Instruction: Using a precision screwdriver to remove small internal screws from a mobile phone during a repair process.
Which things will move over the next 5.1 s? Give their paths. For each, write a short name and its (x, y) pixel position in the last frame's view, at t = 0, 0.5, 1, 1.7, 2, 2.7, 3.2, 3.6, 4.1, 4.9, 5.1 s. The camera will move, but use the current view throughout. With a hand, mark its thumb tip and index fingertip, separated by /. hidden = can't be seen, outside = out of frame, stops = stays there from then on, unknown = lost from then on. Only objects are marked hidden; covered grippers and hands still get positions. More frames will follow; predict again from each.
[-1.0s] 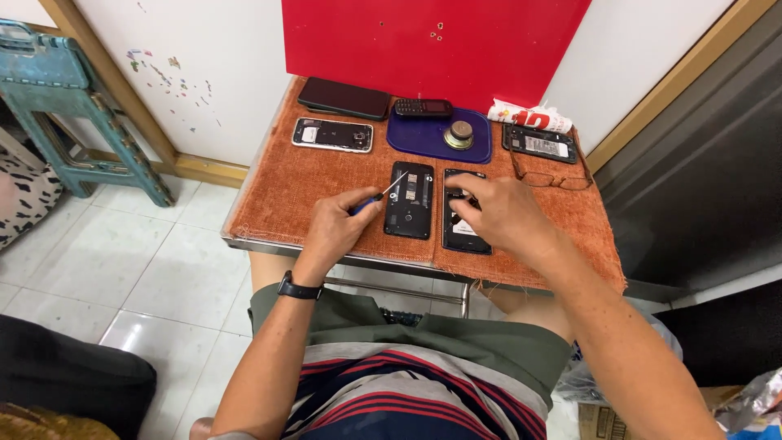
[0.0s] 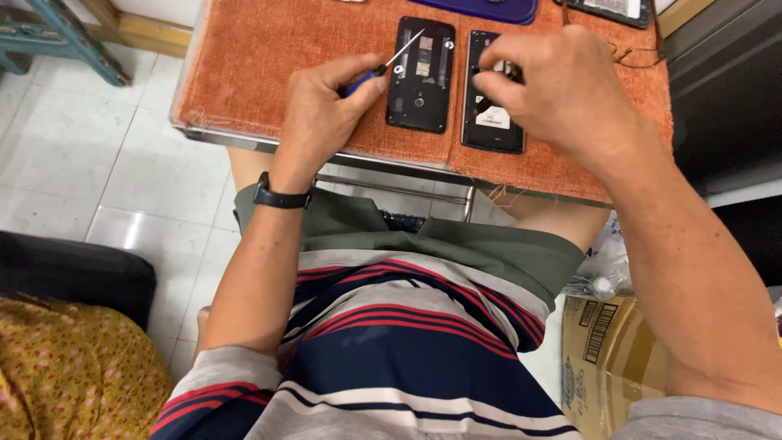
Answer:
small black screwdriver: (508, 72) (507, 81) (511, 76) (517, 77) (514, 72) (507, 82) (508, 77) (510, 75) (510, 82) (522, 81) (508, 81)
right hand: (490, 73)/(481, 55) (496, 86)/(461, 53) (490, 83)/(470, 48) (491, 86)/(485, 77) (492, 82)/(472, 39) (498, 93)/(458, 48) (483, 75)/(467, 41) (488, 79)/(465, 41) (490, 88)/(469, 50) (494, 85)/(487, 75) (490, 88)/(464, 47)

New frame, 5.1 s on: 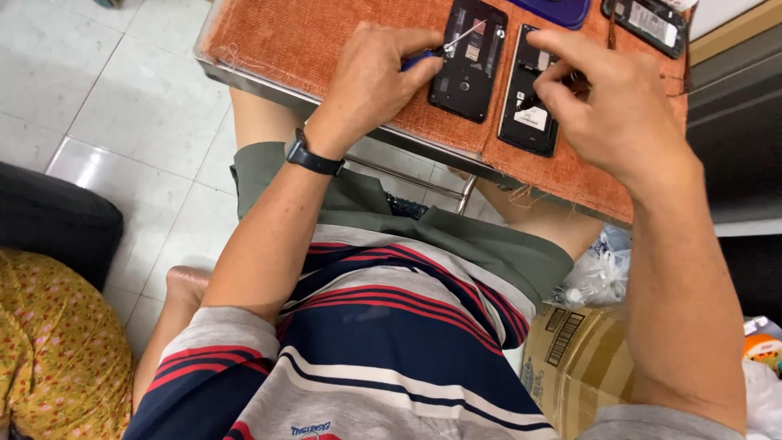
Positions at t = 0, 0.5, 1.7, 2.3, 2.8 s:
left hand: (441, 59)/(448, 43) (442, 67)/(449, 48) (440, 53)/(452, 32) (441, 57)/(446, 30) (442, 51)/(446, 18)
right hand: (549, 84)/(533, 37) (555, 68)/(543, 32) (544, 78)/(533, 16) (546, 70)/(546, 2) (546, 80)/(533, 28)

